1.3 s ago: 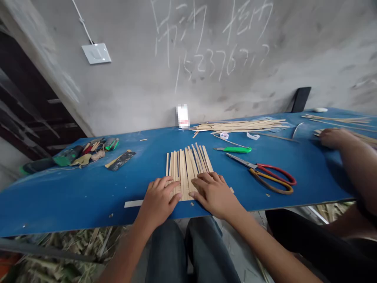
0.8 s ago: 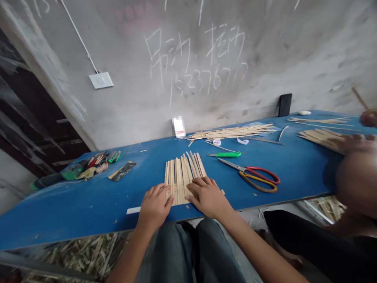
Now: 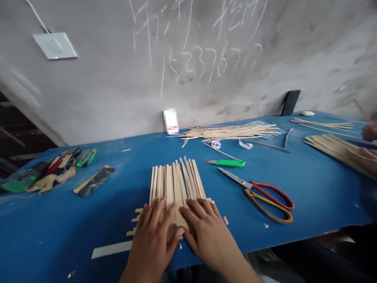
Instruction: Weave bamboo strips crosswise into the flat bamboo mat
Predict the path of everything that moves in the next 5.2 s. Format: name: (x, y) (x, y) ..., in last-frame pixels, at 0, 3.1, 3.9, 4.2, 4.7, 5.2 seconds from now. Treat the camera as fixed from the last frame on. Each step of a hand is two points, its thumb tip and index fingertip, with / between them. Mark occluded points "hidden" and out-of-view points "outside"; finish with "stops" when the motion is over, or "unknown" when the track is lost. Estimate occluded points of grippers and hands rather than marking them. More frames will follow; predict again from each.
left hand: (175, 224)/(176, 205) (177, 226)/(185, 228) (211, 221)/(209, 198) (211, 221)/(209, 197) (210, 220)/(208, 194) (209, 218)/(208, 196)
right hand: (182, 226)/(178, 211) (198, 219)/(193, 222) (205, 180)/(197, 180) (204, 190)/(196, 183) (208, 181)/(198, 176) (207, 180)/(198, 175)

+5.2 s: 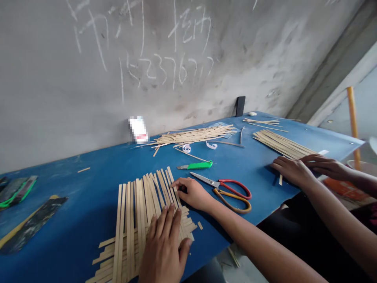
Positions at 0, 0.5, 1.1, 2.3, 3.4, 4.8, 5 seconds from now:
left hand: (185, 234)/(182, 210) (185, 236)/(182, 210) (184, 234)/(178, 208) (187, 234)/(179, 209) (187, 236)/(179, 210) (179, 233)/(183, 219) (179, 232)/(182, 216)
right hand: (180, 192)/(171, 188) (176, 191)/(170, 192) (179, 192)/(172, 187) (170, 200)/(165, 199) (174, 197)/(167, 198) (176, 191)/(172, 185) (175, 191)/(171, 183)

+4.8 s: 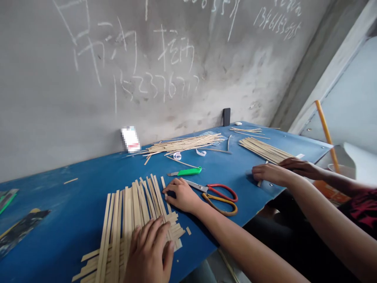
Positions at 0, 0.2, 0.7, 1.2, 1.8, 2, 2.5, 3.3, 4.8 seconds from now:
left hand: (166, 239)/(171, 225) (166, 238)/(170, 222) (165, 240)/(171, 223) (161, 238)/(165, 224) (163, 239)/(172, 225) (163, 240)/(173, 223) (162, 242)/(171, 223) (162, 241)/(171, 222) (164, 241)/(163, 218)
right hand: (166, 198)/(162, 193) (165, 198)/(161, 190) (165, 199)/(160, 198) (161, 210)/(163, 203) (160, 213)/(162, 200) (161, 214)/(161, 195) (160, 203)/(156, 200) (154, 207)/(154, 205) (156, 205)/(152, 192)

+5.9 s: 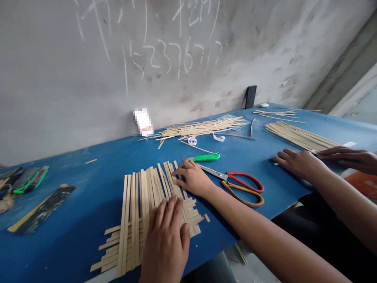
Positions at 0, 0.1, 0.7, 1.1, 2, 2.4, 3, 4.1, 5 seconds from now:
left hand: (182, 221)/(183, 200) (183, 220)/(184, 200) (185, 221)/(186, 201) (188, 225)/(189, 201) (191, 226)/(181, 199) (190, 227)/(181, 200) (194, 228)/(181, 200) (188, 229)/(179, 202) (187, 226)/(180, 200)
right hand: (174, 182)/(173, 176) (174, 181)/(173, 174) (177, 181)/(174, 178) (179, 183)/(169, 179) (176, 187)/(169, 184) (178, 187)/(168, 187) (177, 189)/(164, 190) (166, 198)/(161, 194) (173, 189)/(164, 193)

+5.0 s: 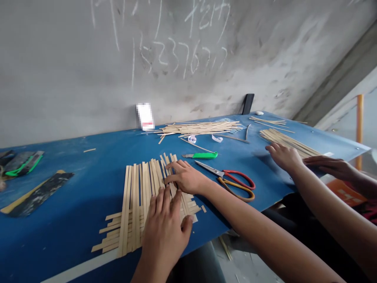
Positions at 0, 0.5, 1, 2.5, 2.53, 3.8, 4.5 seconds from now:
right hand: (173, 180)/(163, 184) (168, 182)/(161, 177) (167, 181)/(160, 176) (169, 181)/(160, 177) (169, 181)/(160, 177) (176, 171)/(174, 156) (178, 170)/(175, 168)

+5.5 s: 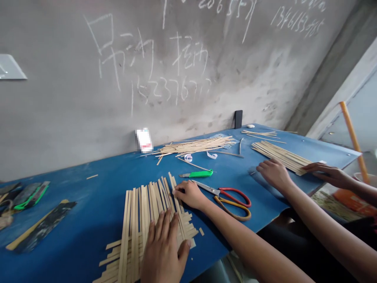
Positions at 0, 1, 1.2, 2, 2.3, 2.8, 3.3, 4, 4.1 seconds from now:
left hand: (181, 237)/(178, 214) (181, 237)/(178, 214) (181, 237)/(175, 212) (180, 234)/(178, 211) (181, 234)/(177, 211) (181, 235)/(177, 210) (184, 238)/(182, 214) (179, 235)/(187, 215) (179, 235)/(187, 216)
right hand: (173, 193)/(175, 197) (173, 195)/(177, 194) (174, 196)/(176, 193) (173, 196)/(175, 189) (172, 195)/(174, 189) (170, 197)/(174, 193) (174, 202)/(171, 187) (177, 201)/(171, 194) (177, 201)/(171, 194)

